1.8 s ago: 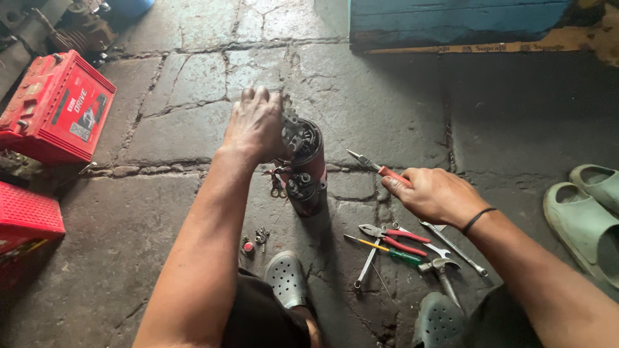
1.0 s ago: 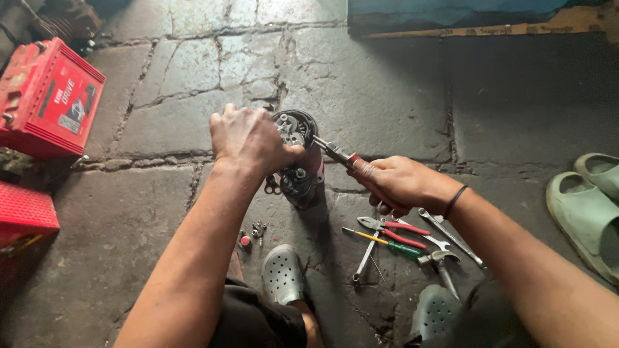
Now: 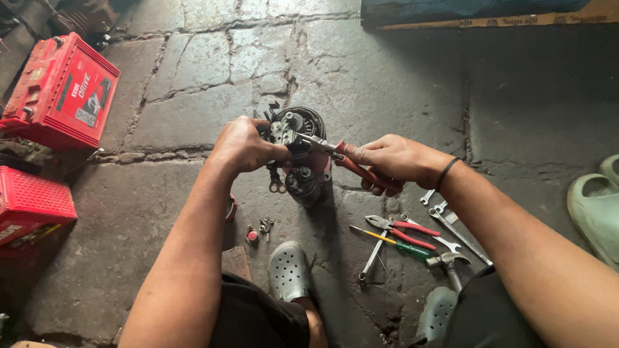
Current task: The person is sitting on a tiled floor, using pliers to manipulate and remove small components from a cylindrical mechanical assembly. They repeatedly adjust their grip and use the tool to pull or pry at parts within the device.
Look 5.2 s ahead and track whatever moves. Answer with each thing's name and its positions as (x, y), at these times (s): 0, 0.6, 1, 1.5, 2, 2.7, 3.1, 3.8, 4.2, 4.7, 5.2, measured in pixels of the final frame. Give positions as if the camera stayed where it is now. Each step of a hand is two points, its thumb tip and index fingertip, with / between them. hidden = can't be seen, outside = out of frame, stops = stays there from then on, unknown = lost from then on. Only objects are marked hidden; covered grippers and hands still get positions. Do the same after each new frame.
red-handled needle-nose pliers: (343, 155) (347, 166) (349, 165) (343, 167) (341, 174) (334, 163) (322, 158) (374, 135) (364, 115) (345, 113) (341, 122)
metal brush holder plate: (283, 132) (287, 139) (287, 141) (298, 122) (310, 123) (315, 130) (306, 121) (308, 114) (321, 99) stops
left hand: (286, 156)/(264, 128) (295, 128)/(266, 151) (302, 119)/(273, 146) (298, 139)/(280, 136) (312, 145)/(293, 132) (299, 142)/(296, 136) (308, 147)/(293, 130) (307, 132)/(297, 115) (313, 109)/(308, 98) (310, 110)/(308, 106) (308, 111)/(309, 106)
right hand: (345, 147)/(358, 180) (345, 181)/(351, 188) (344, 192)/(368, 158) (349, 175)/(349, 189) (361, 174)/(336, 182) (350, 160)/(327, 166) (355, 141)/(319, 140) (385, 126)/(377, 138) (397, 121)/(396, 124) (380, 117)/(379, 119) (365, 123)/(367, 127)

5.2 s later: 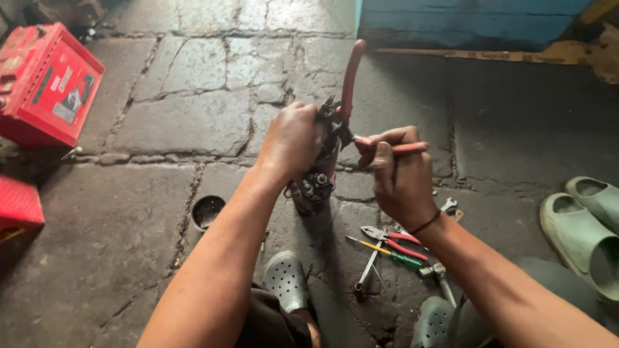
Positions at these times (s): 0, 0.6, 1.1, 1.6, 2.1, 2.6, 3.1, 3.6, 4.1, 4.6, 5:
red-handled needle-nose pliers: (354, 134) (351, 137) (361, 125) (356, 152) (357, 131) (348, 136) (343, 142) (404, 129) (387, 148) (420, 98) (392, 171)
metal brush holder plate: (328, 117) (325, 122) (324, 114) (322, 118) (324, 119) (319, 122) (317, 131) (295, 137) (291, 158) (284, 154) (292, 159)
left hand: (315, 123)/(316, 118) (312, 122)/(313, 119) (310, 127)/(310, 122) (312, 126)/(306, 122) (311, 130)/(309, 122) (306, 130)/(307, 122) (306, 130)/(303, 124) (294, 143)/(301, 137) (297, 129)/(288, 153) (283, 123)/(287, 143) (296, 129)/(286, 140)
right hand: (378, 137)/(378, 140) (372, 139)/(376, 141) (399, 142)/(396, 140) (374, 148)/(374, 151) (396, 149)/(392, 144) (374, 141)/(373, 141) (363, 145)/(360, 147) (444, 115)/(426, 122) (422, 134)/(403, 148) (440, 158)/(413, 115) (393, 179)/(377, 194)

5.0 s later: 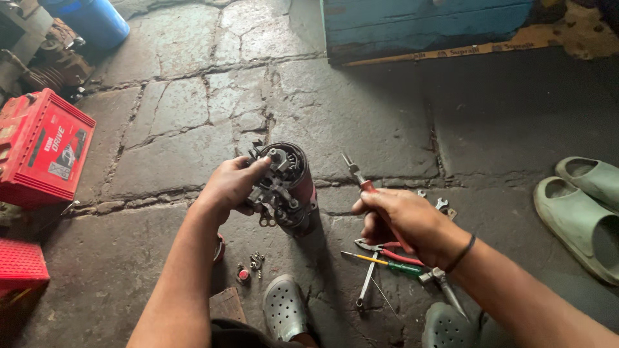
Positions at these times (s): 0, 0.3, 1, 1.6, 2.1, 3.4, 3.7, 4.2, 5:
red-handled needle-nose pliers: (368, 188) (378, 170) (346, 196) (326, 201) (322, 198) (328, 207) (318, 203) (320, 198) (326, 198)
left hand: (270, 159)/(264, 170) (283, 178)/(269, 167) (293, 201)/(263, 163) (272, 207)/(260, 163) (274, 207)/(262, 158) (281, 191)/(253, 159) (280, 194)/(255, 160) (281, 193)/(257, 161) (276, 197)/(263, 158)
right hand: (368, 195)/(357, 212) (375, 184)/(374, 180) (351, 226)/(339, 212) (340, 227)/(329, 225) (321, 222)/(338, 211) (323, 224)/(335, 201) (312, 222)/(316, 203) (330, 217)/(317, 188) (334, 223)/(324, 192)

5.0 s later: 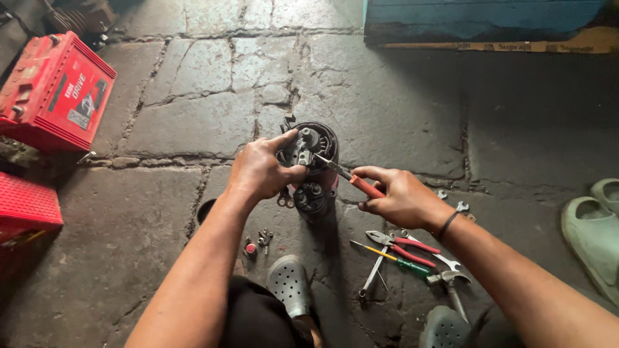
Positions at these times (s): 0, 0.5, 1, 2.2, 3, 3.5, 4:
red-handled needle-nose pliers: (356, 181) (371, 189) (376, 191) (354, 203) (376, 187) (378, 186) (372, 194)
metal brush holder plate: (299, 153) (301, 147) (311, 170) (305, 183) (290, 144) (301, 136) (296, 139)
left hand: (304, 173)/(295, 130) (303, 169)/(286, 121) (296, 179)/(303, 172) (305, 164)/(288, 170) (291, 138)/(293, 134) (288, 142)/(295, 124) (277, 138)/(285, 120)
right hand: (362, 207)/(354, 174) (368, 216)/(370, 186) (383, 210)/(372, 201) (354, 208)/(346, 208) (379, 205)/(369, 189) (379, 203)/(374, 189) (373, 211)/(366, 196)

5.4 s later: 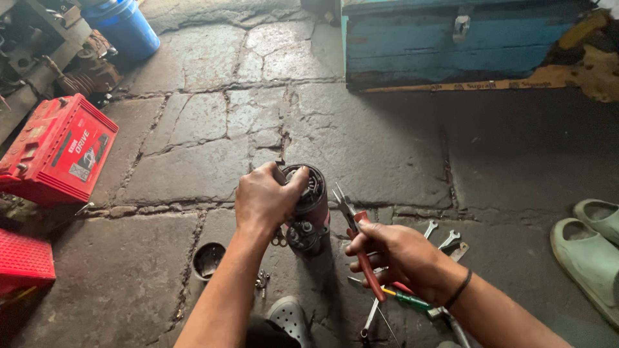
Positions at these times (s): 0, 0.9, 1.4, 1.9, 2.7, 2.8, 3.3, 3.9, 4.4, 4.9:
red-handled needle-nose pliers: (357, 228) (325, 233) (314, 222) (304, 229) (416, 151) (413, 158) (316, 164) (307, 167) stops
metal brush holder plate: (285, 181) (294, 202) (291, 197) (288, 195) (284, 169) (282, 170) (287, 178) (292, 184) stops
left hand: (302, 170)/(283, 187) (294, 174)/(309, 194) (283, 163)/(306, 185) (278, 164)/(301, 182) (306, 170)/(293, 185) (299, 168)/(289, 192) (297, 182)/(281, 176) (292, 189)/(284, 179) stops
right hand: (367, 223)/(357, 253) (343, 222)/(353, 257) (352, 218)/(338, 204) (343, 266)/(310, 231) (447, 145)/(443, 138) (424, 160)/(424, 150) (324, 166)/(335, 148) (318, 169)/(332, 153) (314, 173)/(326, 157) (316, 174)/(329, 158)

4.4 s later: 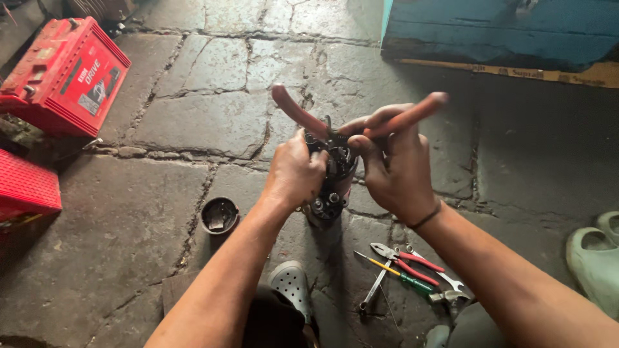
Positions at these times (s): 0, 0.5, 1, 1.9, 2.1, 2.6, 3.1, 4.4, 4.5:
red-handled needle-nose pliers: (345, 132) (346, 134) (353, 132) (454, 144) (462, 148) (447, 178) (417, 199) (436, 188) (421, 194)
metal brush holder plate: (320, 147) (322, 146) (320, 142) (297, 167) (296, 164) (304, 165) (309, 174) (305, 160) (305, 158)
left hand: (323, 148)/(314, 136) (323, 149)/(316, 138) (323, 153)/(313, 140) (295, 166)/(304, 173) (295, 166)/(305, 175) (298, 148)/(316, 168) (296, 141)/(314, 166) (292, 134)/(297, 158) (290, 134)/(298, 163)
right hand: (355, 137)/(375, 121) (356, 139)/(376, 123) (362, 138)/(377, 125) (487, 131)/(466, 146) (499, 137)/(469, 151) (484, 148)/(451, 167) (451, 164)/(438, 177) (443, 195)/(424, 200) (420, 210)/(397, 205)

